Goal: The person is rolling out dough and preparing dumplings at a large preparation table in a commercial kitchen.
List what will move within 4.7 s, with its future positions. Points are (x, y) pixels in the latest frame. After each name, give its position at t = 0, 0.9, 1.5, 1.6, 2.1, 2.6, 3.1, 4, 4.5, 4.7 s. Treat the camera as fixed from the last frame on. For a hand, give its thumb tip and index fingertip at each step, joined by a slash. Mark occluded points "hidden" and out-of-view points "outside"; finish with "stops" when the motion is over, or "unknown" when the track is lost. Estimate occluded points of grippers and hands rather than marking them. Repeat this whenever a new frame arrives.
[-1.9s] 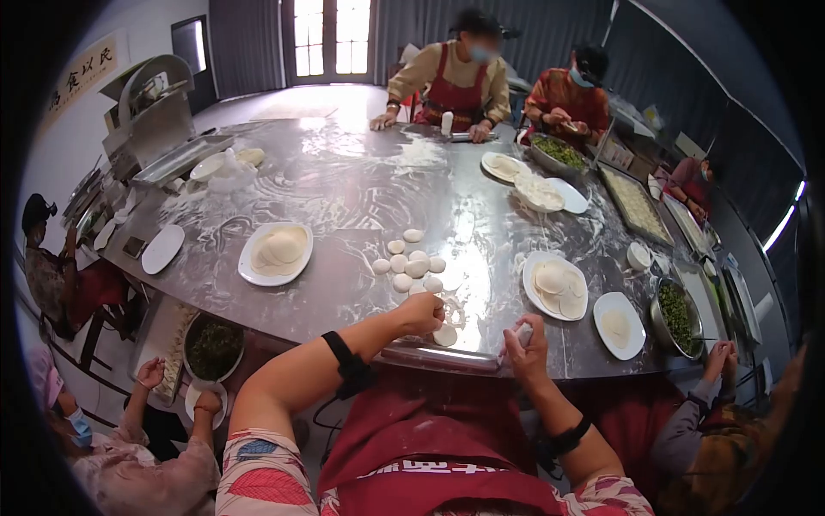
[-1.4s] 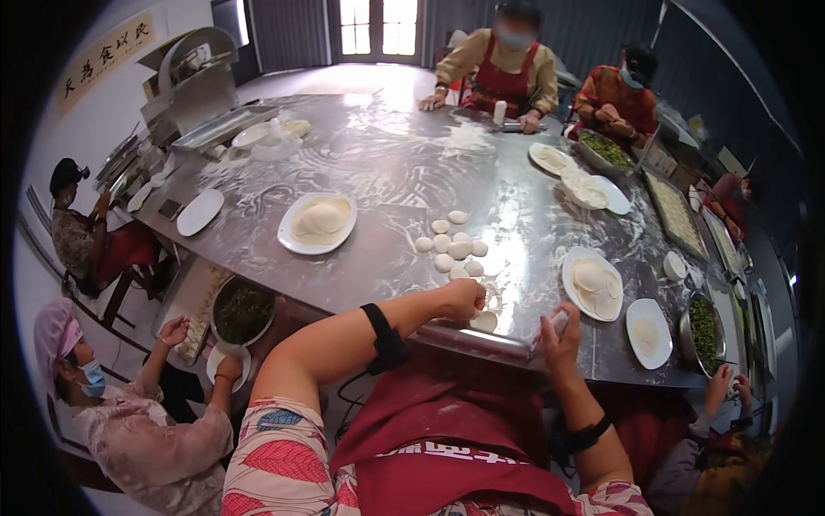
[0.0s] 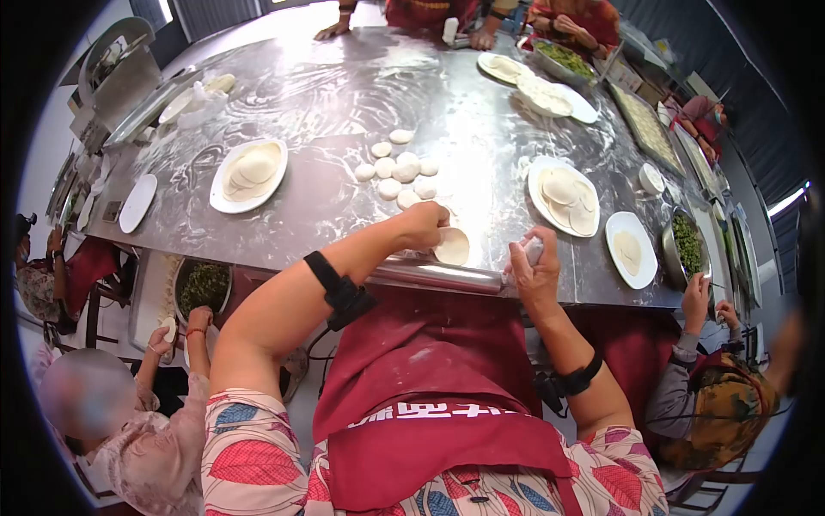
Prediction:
steel rolling pin with handle: (438, 277) (444, 261) (435, 276) (438, 256) (434, 283) (428, 288) (423, 278) (439, 262) stops
round piece of dough: (451, 246) (460, 241) (445, 247) (447, 240) (455, 247) (559, 187) stops
round piece of dough: (428, 166) (428, 166) (428, 166) (428, 166) (428, 166) (428, 166) (428, 166) (451, 237) stops
left hand: (441, 239)/(441, 235) (453, 236)/(452, 229) (444, 234)/(441, 234) (445, 233)/(440, 233) (471, 233)/(471, 228) (534, 164)/(524, 161) (405, 156)/(409, 148) (455, 241)/(451, 234) (438, 232)/(437, 223) (443, 233)/(442, 224)
right hand: (513, 237)/(526, 228) (509, 224)/(524, 215) (511, 241)/(526, 232) (507, 214)/(520, 205) (512, 269)/(530, 252) (512, 277)/(531, 255) (511, 257)/(527, 243) (509, 222)/(524, 211) (526, 221)/(534, 209) (627, 176)/(639, 157)

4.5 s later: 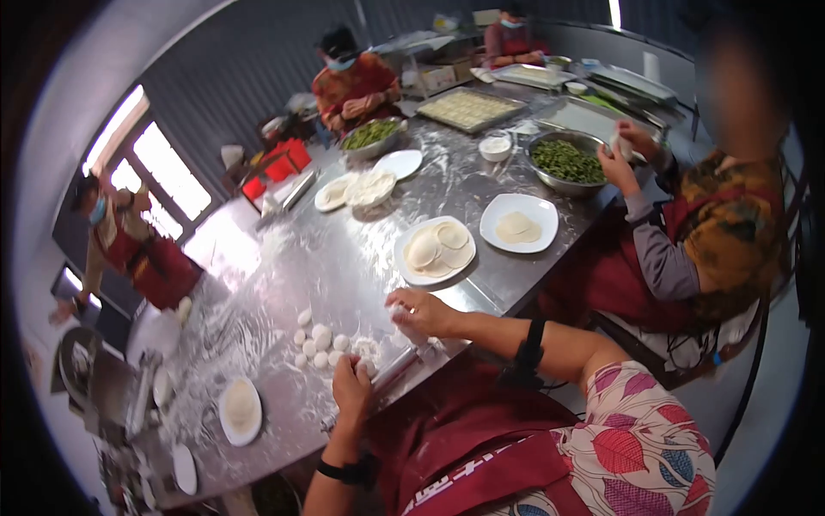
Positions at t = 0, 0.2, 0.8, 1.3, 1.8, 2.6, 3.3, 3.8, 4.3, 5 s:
round piece of dough: (366, 369) (367, 368) (367, 366) (369, 364) (364, 363) (365, 359) (376, 369) (383, 366) (385, 361) (377, 347)
right hand: (391, 316)/(391, 302) (440, 197)/(438, 171) (447, 171)/(440, 144) (383, 273)/(380, 269) (390, 335)/(400, 332) (373, 317)/(380, 308) (390, 328)/(401, 321) (399, 336)/(408, 328) (402, 338)/(409, 331) (362, 309)/(368, 299)

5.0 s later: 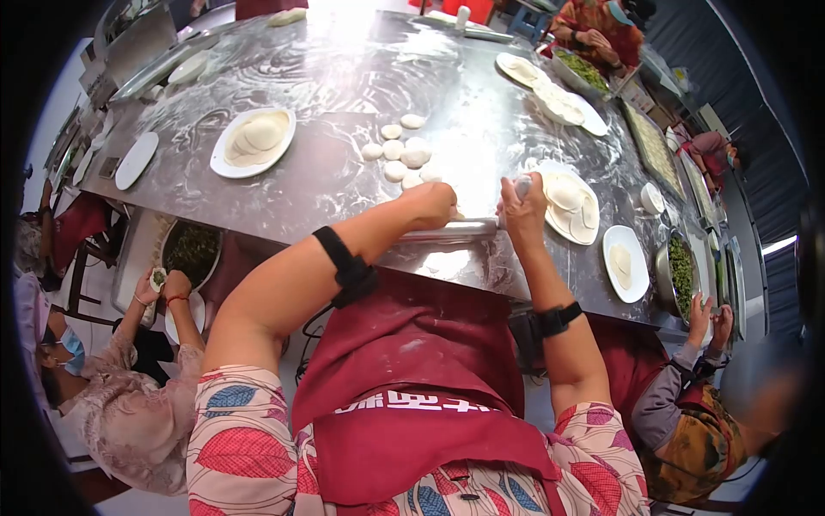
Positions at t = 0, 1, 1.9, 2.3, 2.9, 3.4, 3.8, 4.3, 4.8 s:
steel rolling pin with handle: (438, 231) (442, 230) (437, 237) (434, 267) (436, 274) (428, 263) (431, 264) (444, 258) (434, 262)
round piece of dough: (455, 215) (458, 214) (446, 226) (436, 240) (565, 194) stops
round piece of dough: (412, 182) (412, 182) (412, 182) (412, 182) (412, 182) (412, 182) (430, 181) (445, 207) (433, 234)
left hand: (452, 216)/(444, 216) (454, 213)/(448, 214) (442, 217)/(436, 216) (442, 227)/(438, 222) (545, 169)/(536, 166) (403, 179)/(398, 171) (425, 199)/(423, 183) (434, 226)/(435, 222) (428, 225)/(426, 221)
right hand: (502, 181)/(514, 180) (503, 183)/(517, 181) (508, 193)/(522, 193) (514, 252)/(527, 255) (512, 267)/(527, 263) (516, 245)/(527, 246) (516, 245)/(526, 245) (516, 225)/(522, 227) (517, 240)/(526, 242)

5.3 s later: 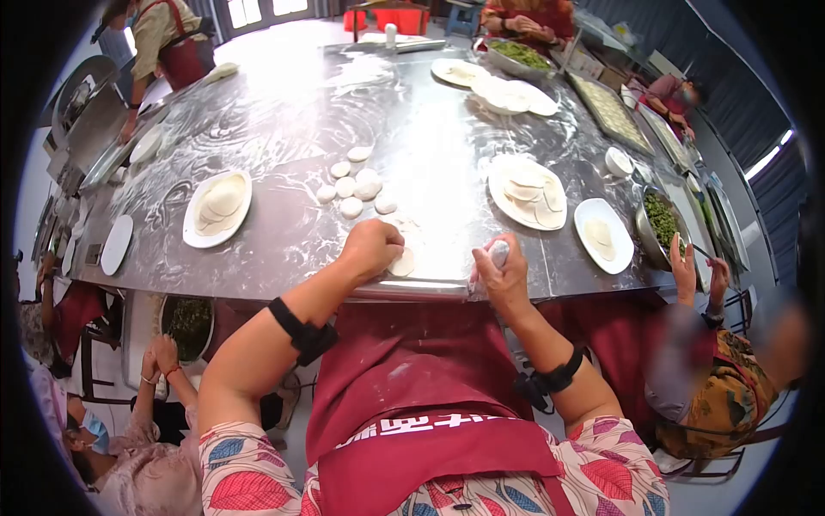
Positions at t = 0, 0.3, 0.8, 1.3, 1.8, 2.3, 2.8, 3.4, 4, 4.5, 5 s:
steel rolling pin with handle: (406, 289) (407, 264) (414, 264) (407, 259) (406, 256) (405, 256) (405, 255) (402, 262) (387, 284) (397, 280) (414, 274)
white plate with stacked wrappers: (217, 208) (217, 208) (217, 208) (217, 208) (217, 208) (217, 208) (217, 208) (217, 208) (217, 208) (218, 208) (198, 219)
round piece of dough: (402, 262) (411, 248) (419, 249) (416, 241) (417, 242) (419, 241) (416, 245) (411, 240) (246, 220) (168, 227) (168, 227)
left hand: (400, 249)/(398, 242) (406, 246)/(402, 243) (419, 247)/(413, 245) (415, 239)/(412, 237) (416, 236)/(411, 236) (411, 237)/(409, 234) (414, 237)/(413, 237) (403, 243)/(396, 242) (241, 212)/(242, 205) (182, 223)/(184, 225) (167, 232)/(166, 235)
right hand: (476, 250)/(487, 249) (460, 206)/(471, 209) (462, 208)/(476, 207) (456, 199)/(470, 194) (455, 196)/(469, 193) (454, 197)/(469, 194) (453, 196)/(468, 193) (466, 208)/(475, 204) (478, 240)/(486, 242) (478, 225)/(487, 227) (475, 221)/(483, 225)

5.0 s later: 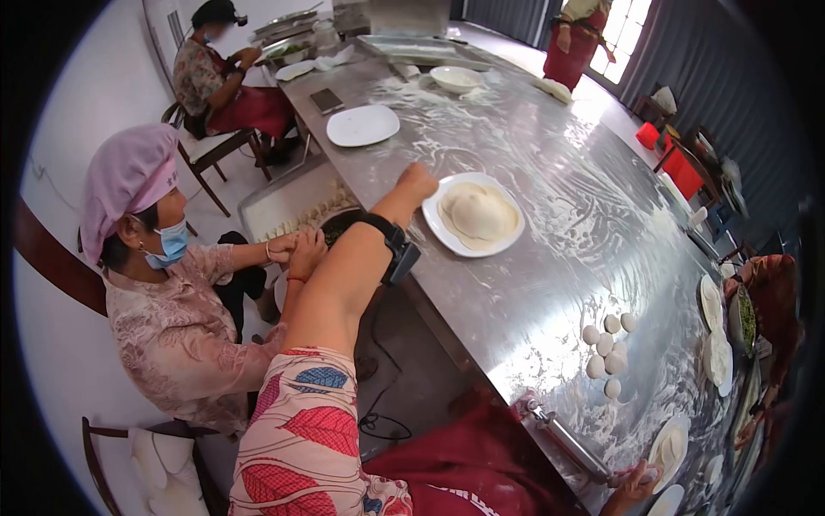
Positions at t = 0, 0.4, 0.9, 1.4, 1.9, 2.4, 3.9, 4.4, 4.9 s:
steel rolling pin with handle: (574, 449) (578, 447) (577, 452) (575, 440) (568, 453) (572, 463) (576, 466) stops
white plate with stacked wrappers: (473, 214) (435, 189) stops
white square plate: (362, 125) (362, 125) (363, 124) (378, 137) (549, 215) (566, 307) (555, 296) stops
round piece of dough: (612, 388) (612, 388) (612, 388) (612, 388) (612, 388) (612, 388) (586, 442) stops
left hand: (429, 183)/(423, 182) (359, 142)/(357, 137) (359, 148)/(360, 146) (375, 138)/(375, 136) (536, 220)/(542, 219) (589, 368)/(596, 366) (594, 437)/(596, 431) (596, 439)/(597, 432) (591, 445)/(593, 437)
right hand: (640, 463)/(638, 467) (643, 459)/(647, 461) (644, 456)/(642, 462) (642, 462)/(644, 465) (630, 478)/(631, 481) (625, 481)/(628, 486) (629, 474)/(629, 479) stops

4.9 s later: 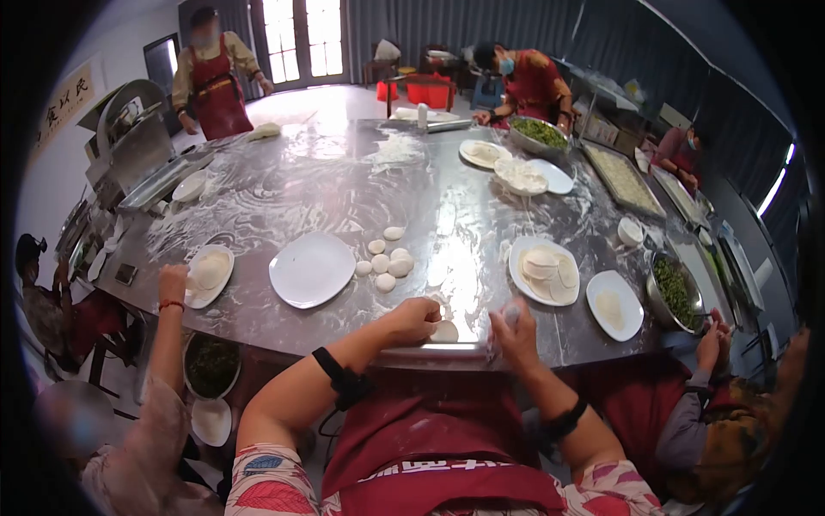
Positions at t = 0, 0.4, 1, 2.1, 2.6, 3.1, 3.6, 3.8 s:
steel rolling pin with handle: (434, 351) (435, 356) (432, 342) (431, 326) (432, 325) (429, 323) (421, 356) (423, 354)
round piece of dough: (445, 332) (442, 332) (450, 326) (442, 333) (441, 333) (436, 332) (380, 285) (323, 266)
left hand: (435, 329)/(435, 323) (440, 323)/(437, 319) (441, 324)/(436, 320) (446, 310)/(440, 308) (437, 311)/(435, 311) (431, 309)/(427, 308) (377, 274)/(376, 268) (319, 245)/(313, 234)
right hand: (489, 314)/(500, 316) (492, 319)/(501, 320) (485, 298)/(498, 298) (475, 275)/(488, 275) (473, 272)/(484, 268) (473, 269)/(484, 267) (495, 325)/(504, 326) (494, 321)/(503, 321)

